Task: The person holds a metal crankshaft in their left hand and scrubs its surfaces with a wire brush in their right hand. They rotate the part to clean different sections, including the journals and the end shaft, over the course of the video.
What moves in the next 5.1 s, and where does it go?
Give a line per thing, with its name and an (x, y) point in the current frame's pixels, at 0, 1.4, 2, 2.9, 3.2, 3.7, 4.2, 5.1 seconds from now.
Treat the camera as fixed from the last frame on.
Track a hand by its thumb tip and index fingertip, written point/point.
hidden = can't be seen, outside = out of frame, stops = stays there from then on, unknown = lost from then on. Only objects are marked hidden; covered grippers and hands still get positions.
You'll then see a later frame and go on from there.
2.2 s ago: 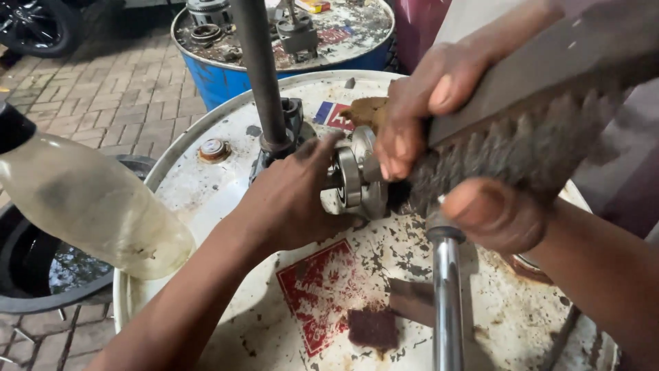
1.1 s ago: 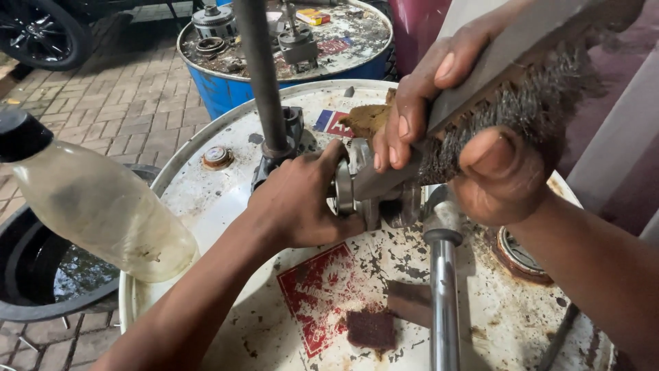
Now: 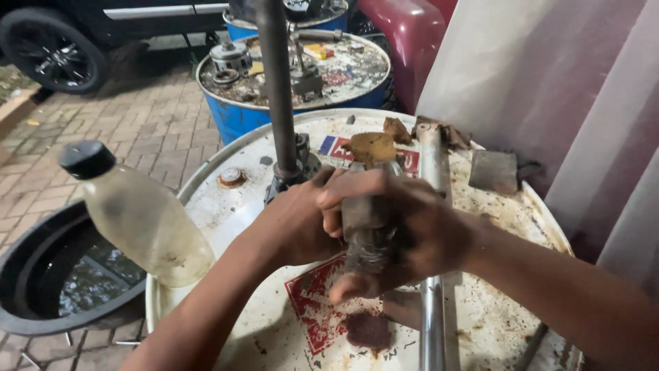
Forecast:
steel crankshaft with bearing: hidden (385, 199) (371, 244) (376, 227) (345, 239) (368, 248) (365, 240) (361, 227)
wooden-handled wire brush: (367, 225) (402, 299) (426, 235) (446, 152) (379, 202) (402, 208) (362, 215) (406, 187)
left hand: (348, 239)/(351, 197) (360, 272)/(368, 230) (377, 266)/(376, 227) (374, 255)/(372, 227) (376, 259)/(369, 235) (365, 261)/(354, 211) (358, 259)/(359, 233) (365, 254)/(352, 200)
right hand: (343, 305)/(332, 204) outside/(352, 275) (425, 328)/(384, 235) (459, 167)/(407, 132) (343, 286)/(335, 226) (407, 293)/(362, 214) (335, 267)/(324, 212) (357, 204)/(365, 186)

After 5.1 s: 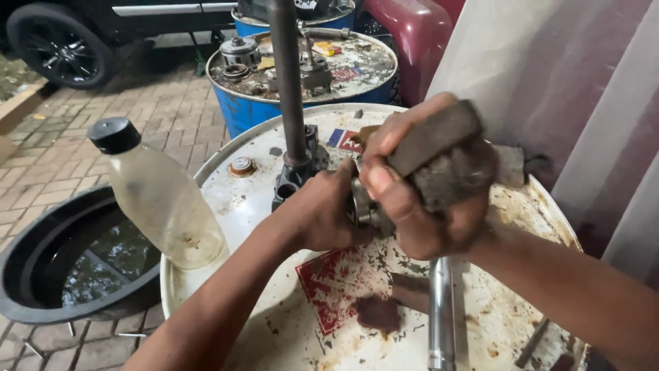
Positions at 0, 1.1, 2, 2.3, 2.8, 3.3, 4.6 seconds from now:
steel crankshaft with bearing: (371, 210) hidden hidden (378, 203) (377, 199) (377, 197) (396, 202)
wooden-handled wire brush: (427, 155) (403, 175) (404, 168) (414, 113) (523, 177) (511, 178) (530, 98)
left hand: (374, 237)/(361, 185) (371, 222)/(362, 197) (378, 224)/(363, 189) (383, 225)/(364, 192) (378, 228)/(369, 206) (363, 220)/(367, 176) (384, 231)/(369, 198)
right hand: (379, 173)/(388, 154) (359, 186)/(361, 171) (361, 183)/(369, 168) (371, 137)/(377, 128) (403, 172)/(414, 167) (405, 169)/(427, 153) (459, 112)/(475, 91)

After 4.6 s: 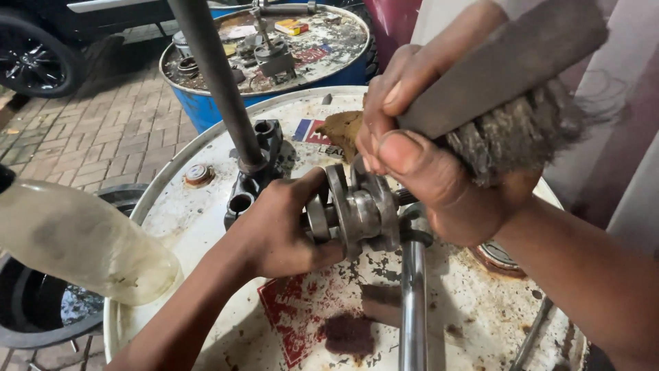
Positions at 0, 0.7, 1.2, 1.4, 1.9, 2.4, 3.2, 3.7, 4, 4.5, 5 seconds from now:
steel crankshaft with bearing: (360, 211) (365, 219) (364, 221) (361, 213) (357, 206) (352, 199) (324, 219) (328, 217) (330, 216) (334, 214) (340, 217)
wooden-handled wire brush: (479, 98) (432, 125) (422, 131) (415, 106) (436, 93) (323, 172) (355, 176) (344, 210) (334, 222) (357, 179) (366, 174)
left hand: (348, 248)/(329, 209) (334, 261)/(322, 203) (336, 256)/(322, 213) (335, 258)/(318, 210) (347, 264)/(322, 145) (354, 253)/(338, 169) (344, 248)/(338, 188) (343, 250)/(334, 151) (345, 250)/(327, 150) (351, 254)/(336, 171) (353, 267)/(335, 164)
right hand: (380, 126)/(404, 91) (351, 163)/(368, 129) (345, 166)/(355, 136) (353, 142)/(355, 116) (377, 153)/(381, 79) (310, 238)/(304, 165) (324, 230)/(337, 223) (312, 263)/(310, 250) (298, 287)/(285, 267) (326, 222)/(342, 215) (335, 236)/(356, 224)

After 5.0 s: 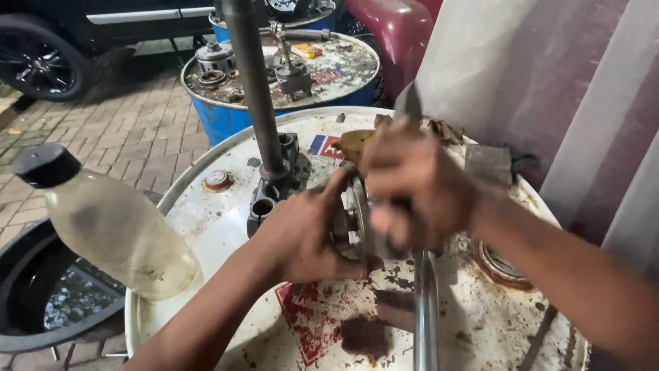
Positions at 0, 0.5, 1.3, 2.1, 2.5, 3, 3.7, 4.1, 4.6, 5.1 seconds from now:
steel crankshaft with bearing: (362, 218) (349, 226) (382, 212) (365, 213) (376, 211) (358, 214) (362, 218) (382, 194) (378, 200) (370, 217)
wooden-handled wire brush: (399, 175) (392, 211) (436, 158) (417, 178) (441, 153) (411, 183) (420, 179) (378, 217) (366, 250) (430, 158)
left hand: (373, 265)/(358, 170) (381, 269)/(358, 160) (385, 263)/(362, 165) (377, 257)/(359, 169) (379, 260)/(360, 167) (363, 259)/(358, 168) (370, 271)/(361, 173) (357, 264)/(359, 169) (357, 252)/(354, 184) (345, 264)/(335, 204)
right hand: (374, 227)/(384, 222) (376, 265)/(384, 244) (415, 169)/(415, 174) (387, 212)/(401, 203) (416, 179)/(418, 187) (369, 241)/(382, 225) (384, 219)/(396, 225) (358, 280)/(380, 277) (351, 314)/(375, 304) (401, 185)/(412, 190)

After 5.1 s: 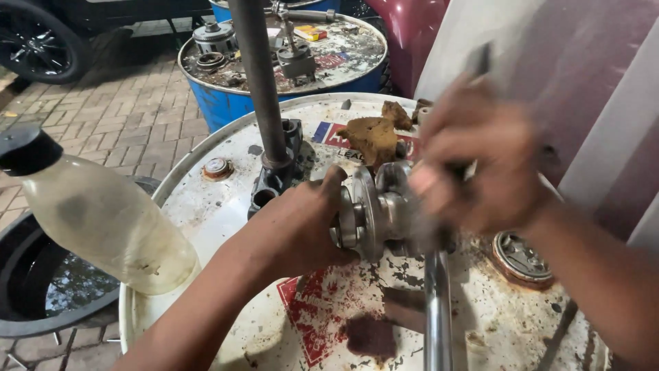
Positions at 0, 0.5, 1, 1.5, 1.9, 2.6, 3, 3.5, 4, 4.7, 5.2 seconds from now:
wooden-handled wire brush: (453, 155) (444, 165) (449, 159) (451, 161) (449, 162) (448, 164) (447, 164) (436, 173) (444, 160) (462, 167) (496, 135)
left hand: (351, 264)/(342, 201) (358, 264)/(344, 209) (340, 249)/(350, 175) (346, 258)/(354, 154) (354, 201)/(347, 171) (356, 201)/(341, 179) (360, 245)/(349, 178) (364, 238)/(349, 179) (377, 263)/(359, 151) (378, 255)/(364, 150) (380, 260)/(357, 148)
right hand: (421, 184)/(430, 189) (416, 156)/(429, 169) (420, 157)/(433, 171) (419, 160)/(431, 174) (418, 165)/(427, 175) (416, 170)/(425, 181) (413, 170)/(422, 181) (403, 180)/(422, 191) (414, 166)/(428, 177) (424, 190)/(432, 197) (461, 135)/(470, 150)

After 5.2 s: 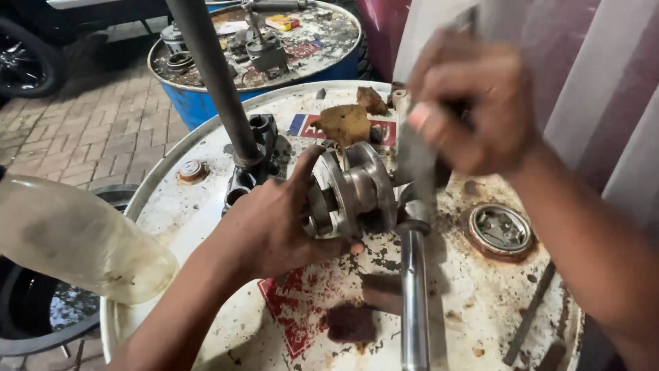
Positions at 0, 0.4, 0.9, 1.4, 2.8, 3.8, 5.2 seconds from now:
steel crankshaft with bearing: (352, 194) (352, 195) (354, 194) (356, 198) (328, 209) (318, 215) (357, 207)
wooden-handled wire brush: (445, 113) (425, 138) (433, 134) (444, 123) (372, 175) (361, 189) (411, 146)
left hand: (352, 247)/(322, 138) (345, 249)/(323, 139) (352, 250)/(323, 141) (354, 255)/(325, 139) (343, 260)/(326, 159) (348, 257)/(333, 210) (352, 253)/(336, 201)
right hand: (410, 116)/(424, 130) (395, 162)/(403, 174) (396, 154)/(409, 163) (406, 129)/(417, 144) (341, 196)/(357, 210) (329, 198)/(342, 207) (399, 126)/(404, 137)

